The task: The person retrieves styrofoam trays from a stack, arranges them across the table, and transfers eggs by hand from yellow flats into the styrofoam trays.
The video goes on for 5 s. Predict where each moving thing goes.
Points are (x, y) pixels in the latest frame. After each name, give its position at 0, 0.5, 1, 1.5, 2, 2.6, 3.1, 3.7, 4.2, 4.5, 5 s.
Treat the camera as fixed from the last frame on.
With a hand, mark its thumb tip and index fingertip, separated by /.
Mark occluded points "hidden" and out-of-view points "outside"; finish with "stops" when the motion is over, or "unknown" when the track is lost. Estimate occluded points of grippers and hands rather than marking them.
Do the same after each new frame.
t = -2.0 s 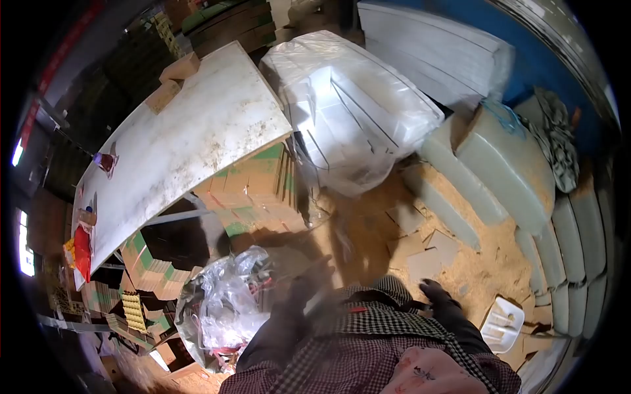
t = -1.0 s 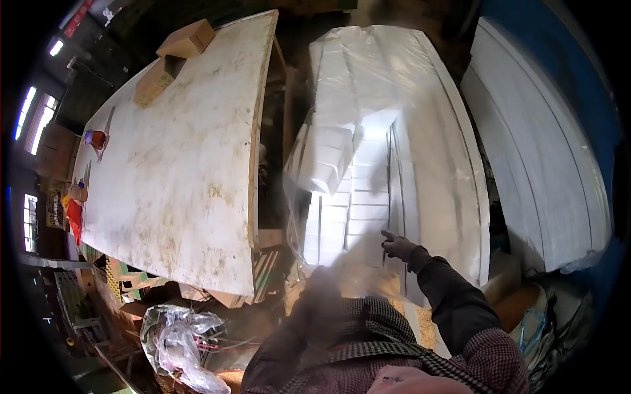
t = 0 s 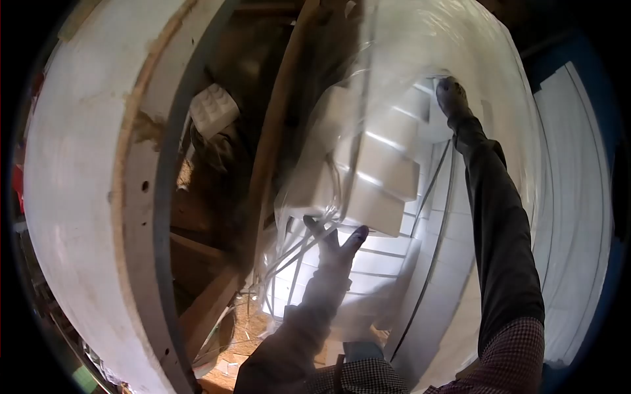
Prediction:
white styrofoam egg tray: (350, 207) (331, 183) (303, 212) (291, 312) hidden hidden hidden hidden hidden outside outside
white styrofoam egg tray: (370, 165) (351, 149) (323, 180) (317, 264) outside hidden hidden hidden hidden hidden outside
white styrofoam egg tray: (385, 128) (374, 114) (344, 137) (344, 211) outside hidden hidden hidden hidden outside outside
white styrofoam egg tray: hidden hidden hidden (373, 172) outside hidden hidden hidden hidden outside outside
left hand: (352, 235)/(314, 218) (350, 212)/(314, 191) (309, 229)/(303, 206) (302, 298)/(300, 280) unknown
right hand: (438, 78)/(436, 70) (407, 29)/(412, 22) (409, 44)/(413, 38) (439, 109)/(443, 98) unknown

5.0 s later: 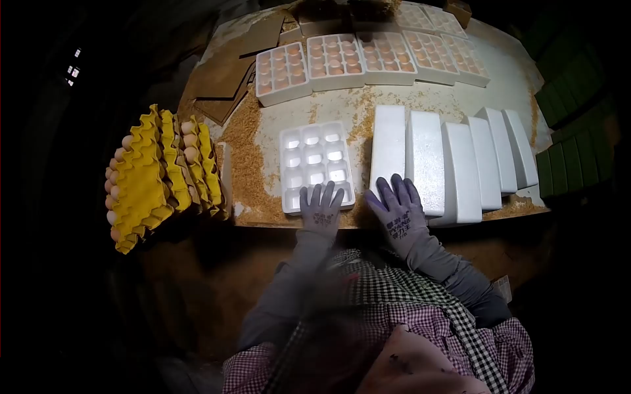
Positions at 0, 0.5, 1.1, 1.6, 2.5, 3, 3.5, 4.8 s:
white styrofoam egg tray: (315, 165) (272, 161) stops
white styrofoam egg tray: (388, 153) (336, 160) (334, 160) (330, 170) stops
white styrofoam egg tray: (426, 163) (393, 162) (400, 159) stops
white styrofoam egg tray: (484, 163) (484, 163) (484, 163) (484, 163) (515, 168) (513, 161) (495, 159) (495, 159)
white styrofoam egg tray: (501, 150) (501, 150) (501, 150) (501, 150) (501, 150) (541, 148) (514, 160) (289, 103)
white styrofoam egg tray: (521, 148) (521, 148) (521, 148) (521, 148) (521, 148) (521, 148) (540, 171) (530, 175)
left hand: (338, 213)/(340, 191) (337, 198)/(333, 176) (380, 202)/(382, 176) (391, 211)/(396, 186) (460, 213)/(465, 190) (511, 188)/(514, 159) (496, 195)/(505, 185) (272, 134)/(280, 119)
right hand: (380, 219)/(370, 191) (362, 214)/(378, 172) (467, 187)/(488, 171) (443, 182)/(450, 169) (509, 181)/(512, 171) (533, 175)/(537, 161) (529, 190)/(529, 186) (311, 142)/(304, 119)

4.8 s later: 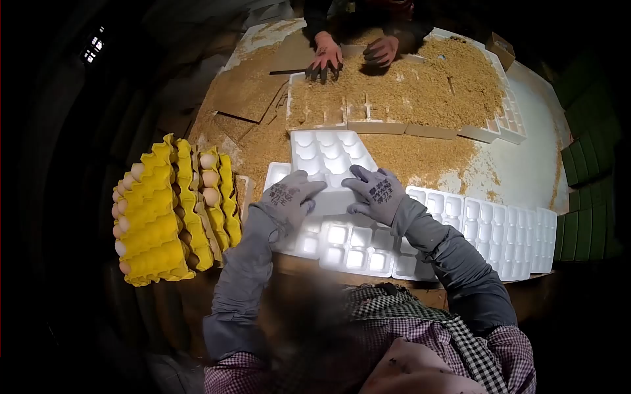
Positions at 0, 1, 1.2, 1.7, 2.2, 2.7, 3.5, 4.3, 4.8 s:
white styrofoam egg tray: (333, 165) (302, 126) (301, 121) (318, 135) (305, 130) hidden hidden hidden hidden
left hand: (311, 203)/(321, 183) (270, 150)/(277, 142) (266, 136)/(265, 127) (319, 158)/(321, 142) (297, 145)/(301, 130) (425, 310)/(449, 304) (215, 386)/(215, 386) outside (192, 389)/(195, 389)
right hand: (350, 211)/(346, 182) (308, 167)/(304, 153) (299, 153)/(301, 142) (452, 351)/(462, 344) (357, 387)/(373, 375) outside (182, 376)/(183, 377) (179, 389)/(182, 389) outside

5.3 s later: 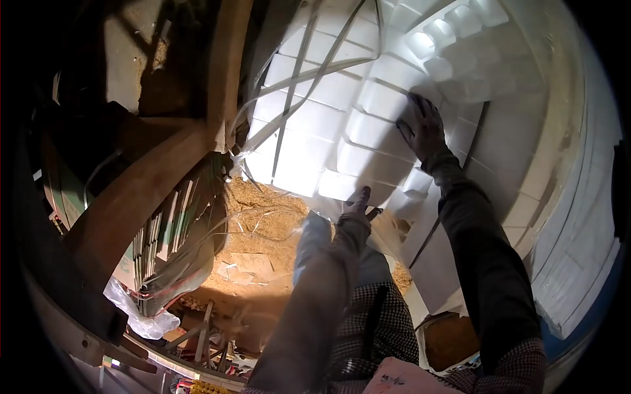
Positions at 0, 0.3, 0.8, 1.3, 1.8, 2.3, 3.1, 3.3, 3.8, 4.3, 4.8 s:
white styrofoam egg tray: (353, 189) (348, 215) (347, 308) outside hidden outside (161, 373) (160, 367) (150, 353) (156, 354) (170, 357)
white styrofoam egg tray: (370, 163) (371, 185) (383, 285) hidden hidden outside (155, 379) (155, 374) (149, 366) (150, 367) (146, 363)
white styrofoam egg tray: (380, 133) (387, 153) (428, 283) hidden hidden outside (148, 378) (149, 374) (144, 367) stops
white styrofoam egg tray: (386, 101) (397, 116) (512, 267) hidden hidden outside (144, 385) stops
white styrofoam egg tray: hidden hidden hidden hidden hidden (132, 376) (125, 355) (130, 356) (116, 329) stops
left hand: (370, 201)/(365, 188) (365, 219)/(358, 210) (385, 334)/(370, 302) outside outside outside (163, 378)/(158, 370) (156, 372)/(157, 366) (157, 370)/(161, 369) (143, 360)/(147, 362) (154, 363)/(157, 366)
right hand: (397, 123)/(409, 95) (409, 129)/(416, 103) (522, 157)/(522, 157) unknown

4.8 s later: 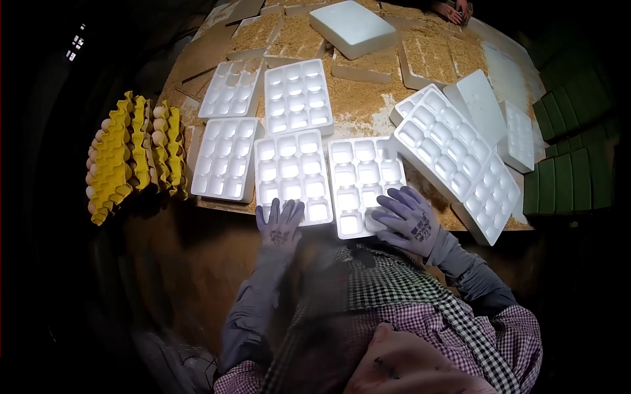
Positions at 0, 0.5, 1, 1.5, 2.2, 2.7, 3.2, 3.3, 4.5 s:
white styrofoam egg tray: (292, 177) (279, 173) stops
white styrofoam egg tray: (368, 185) (359, 176) (354, 173) (352, 180) stops
white styrofoam egg tray: (444, 141) (435, 200) (431, 193) (435, 192) (435, 192) (435, 192) (435, 192) (435, 192) hidden
white styrofoam egg tray: (409, 106) (409, 106) (409, 106) (433, 101) (359, 79) (352, 96) stops
white styrofoam egg tray: (476, 103) (476, 103) (476, 103) (476, 103) (476, 103) (503, 85) (458, 102) (460, 98) (421, 108)
left hand: (302, 233)/(301, 205) (350, 229)/(360, 206) (347, 222)/(353, 203) (331, 122)/(323, 105) (314, 118)/(310, 103) (393, 161)/(393, 136) (407, 135)/(400, 106) (423, 149)/(427, 118) (462, 165)/(467, 145)
right hand: (390, 233)/(384, 212) (440, 242)/(453, 199) (405, 218)/(410, 202) (441, 135)/(445, 127) (323, 95)/(323, 82) (471, 97)/(471, 82) (428, 157)/(433, 150) (452, 161)/(456, 152) (522, 156)/(528, 139)

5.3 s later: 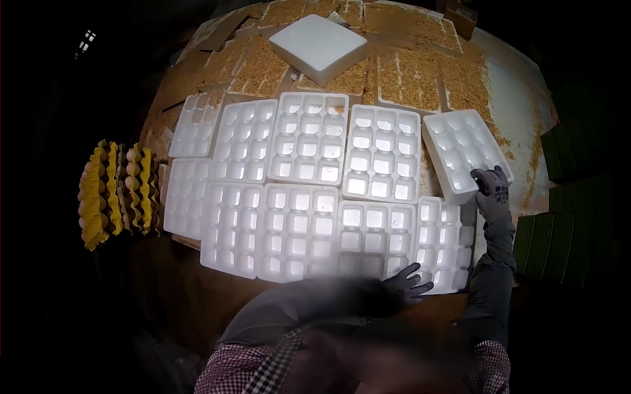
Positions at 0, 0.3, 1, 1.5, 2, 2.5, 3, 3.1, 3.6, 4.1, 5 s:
white styrofoam egg tray: (375, 241) (382, 244) (372, 266) stops
white styrofoam egg tray: (318, 47) (318, 47) (318, 47) (318, 50) (408, 172) (396, 191) (526, 174) (521, 177) (509, 179) (512, 165) (483, 221)
left hand: (411, 301)/(420, 297) (413, 296)/(425, 292) (387, 288)/(398, 262) (239, 262)/(220, 259) (284, 282)/(276, 265) (287, 281)/(279, 264) (337, 310)/(341, 283) (339, 311)/(342, 277) (340, 309)/(338, 279) (307, 276)/(309, 261) (227, 141)/(218, 141)
right hand: (481, 192)/(474, 173) (470, 195)/(465, 165) (353, 136)/(356, 108) (314, 74)/(313, 55) (460, 213)/(445, 201) (391, 260)/(393, 236) (523, 215)/(526, 201) (519, 217)/(523, 202) (510, 219)/(513, 206) (508, 228)/(514, 213) (463, 278)/(472, 263)

